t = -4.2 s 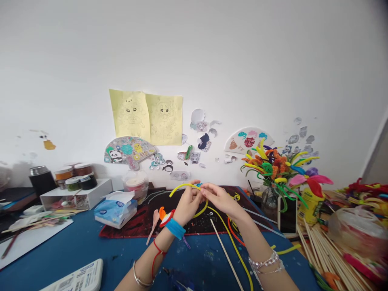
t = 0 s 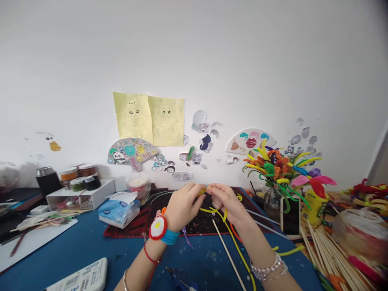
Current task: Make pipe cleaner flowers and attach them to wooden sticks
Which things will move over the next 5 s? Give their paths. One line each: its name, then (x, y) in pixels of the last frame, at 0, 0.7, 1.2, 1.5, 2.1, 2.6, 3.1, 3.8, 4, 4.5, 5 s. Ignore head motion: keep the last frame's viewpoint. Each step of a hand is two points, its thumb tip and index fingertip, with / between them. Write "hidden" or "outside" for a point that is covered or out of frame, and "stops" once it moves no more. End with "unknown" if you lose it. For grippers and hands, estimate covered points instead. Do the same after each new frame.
yellow pipe cleaner: (209, 202) (204, 208) (211, 193) (210, 198) (209, 194) (214, 205) (212, 200) (207, 205) (207, 200) (205, 195) (205, 194)
left hand: (204, 195)/(206, 191) (206, 205)/(206, 212) (208, 198)/(210, 193) (208, 201)/(210, 206) (208, 198)/(209, 196) (216, 206)/(217, 218) (212, 193)/(217, 203) (210, 200)/(214, 205) (209, 197)/(211, 198) (206, 191)/(207, 191) (207, 193)/(207, 188)
right hand: (207, 189)/(210, 193) (206, 207)/(207, 206) (210, 192)/(210, 194) (209, 200)/(209, 201) (210, 193)/(209, 194) (216, 202)/(214, 203) (214, 195)/(212, 197) (215, 196)/(210, 193) (215, 190)/(211, 187) (207, 195)/(208, 194) (206, 194)/(207, 194)

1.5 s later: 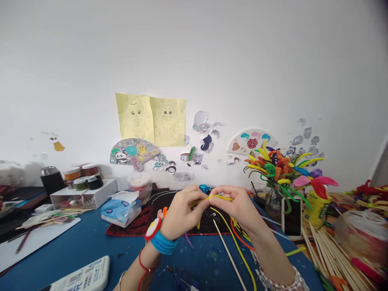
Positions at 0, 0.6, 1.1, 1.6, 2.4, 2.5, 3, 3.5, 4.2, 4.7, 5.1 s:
yellow pipe cleaner: (210, 198) (209, 194) (215, 204) (212, 200) (208, 205) (207, 199) (206, 195) (206, 193) (205, 190) (206, 196) (208, 198)
left hand: (208, 200)/(210, 205) (208, 197)/(210, 196) (216, 205)/(218, 218) (212, 193)/(217, 203) (210, 199)/(214, 205) (210, 196)/(211, 198) (207, 191)/(208, 191) (208, 193)/(208, 188) (208, 192)/(207, 191) stops
right hand: (210, 200)/(209, 201) (210, 193)/(210, 194) (217, 202)/(215, 203) (215, 194)/(213, 197) (215, 195)/(210, 193) (216, 190)/(211, 187) (208, 195)/(208, 193) (207, 194)/(207, 194) (209, 198)/(209, 203) (212, 197)/(206, 200) (214, 207)/(204, 198)

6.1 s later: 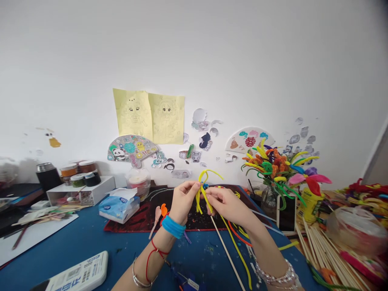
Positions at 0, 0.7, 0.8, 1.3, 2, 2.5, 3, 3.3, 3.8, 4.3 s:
yellow pipe cleaner: (202, 191) (200, 191) (200, 191) (201, 187) (192, 184) (205, 177) (208, 191) (204, 191) (208, 188) (208, 187)
left hand: (200, 183)/(202, 186) (201, 185)/(203, 187) (200, 184)/(203, 186) (199, 182)/(204, 184) (194, 181)/(198, 182) (203, 188)/(208, 185) (210, 192)/(210, 188) (209, 193)/(209, 192) stops
right hand: (205, 196)/(206, 205) (200, 192)/(201, 204) (198, 192)/(198, 204) (197, 194)/(198, 205) (191, 198)/(198, 217) (218, 184)/(212, 178) (216, 187)/(214, 187) (214, 191)/(215, 196) (213, 191)/(205, 190) (212, 188)/(208, 189)

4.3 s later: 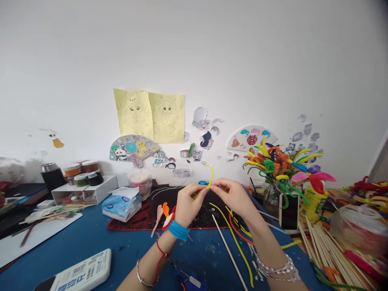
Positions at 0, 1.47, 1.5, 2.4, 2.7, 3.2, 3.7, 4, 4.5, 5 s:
yellow pipe cleaner: (209, 186) (212, 187) (212, 187) (205, 196) (205, 195) (204, 186) (200, 187) (199, 187) (195, 181) (195, 182)
left hand: (208, 190)/(210, 191) (217, 197)/(215, 209) (217, 197)/(215, 211) (204, 189)/(208, 186) (203, 189)/(205, 191) (206, 189)/(210, 187) (201, 184)/(203, 183) (200, 183)/(202, 183) (197, 184)/(199, 182) (196, 184)/(199, 184)
right hand: (212, 187)/(209, 188) (216, 181)/(212, 182) (216, 181)/(212, 182) (208, 187)/(207, 190) (208, 187)/(206, 189) (208, 184)/(204, 185) (206, 189)/(198, 178) (205, 188)/(198, 178) (198, 193)/(195, 177) (196, 192)/(194, 177)

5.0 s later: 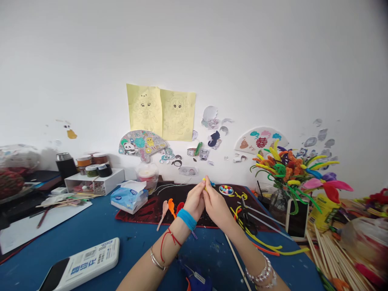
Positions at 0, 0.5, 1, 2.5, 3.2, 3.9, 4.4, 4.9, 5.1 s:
yellow pipe cleaner: (204, 180) (202, 182) (202, 183) (207, 183) (208, 183) (211, 182) (201, 195) (198, 190) (197, 190)
left hand: (206, 182)/(209, 182) (200, 178)/(202, 175) (201, 177)/(205, 177) (206, 184)/(210, 187) (207, 183)/(209, 184) (209, 183)/(211, 190) (204, 178)/(210, 191) (197, 175)/(198, 187) (195, 172)/(197, 185)
right hand: (205, 191)/(204, 175) (205, 187)/(199, 185) (206, 188)/(205, 199) (207, 189)/(206, 186) (209, 188)/(206, 186) (207, 188)/(205, 193) (199, 197)/(198, 205) (197, 193)/(201, 207) (199, 195)/(203, 208)

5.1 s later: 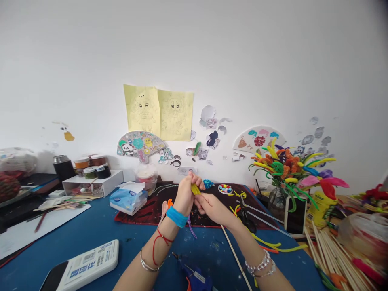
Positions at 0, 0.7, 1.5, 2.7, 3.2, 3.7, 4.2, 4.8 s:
yellow pipe cleaner: (196, 190) (199, 188) (221, 203) (214, 198) (211, 187) (209, 187) (216, 201) (215, 193)
left hand: (194, 171)/(196, 185) (196, 175)/(204, 184) (216, 190)/(204, 207) (215, 199)/(216, 206) (212, 190)/(214, 195) (211, 188)/(213, 195) (214, 201)/(215, 211) (217, 194)/(219, 202)
right hand: (198, 195)/(203, 208) (205, 195)/(209, 209) (228, 208)/(232, 220) (218, 193)/(216, 195) (229, 181)/(220, 175) (220, 190)/(213, 189) (220, 195)/(214, 198) (216, 191)/(214, 194)

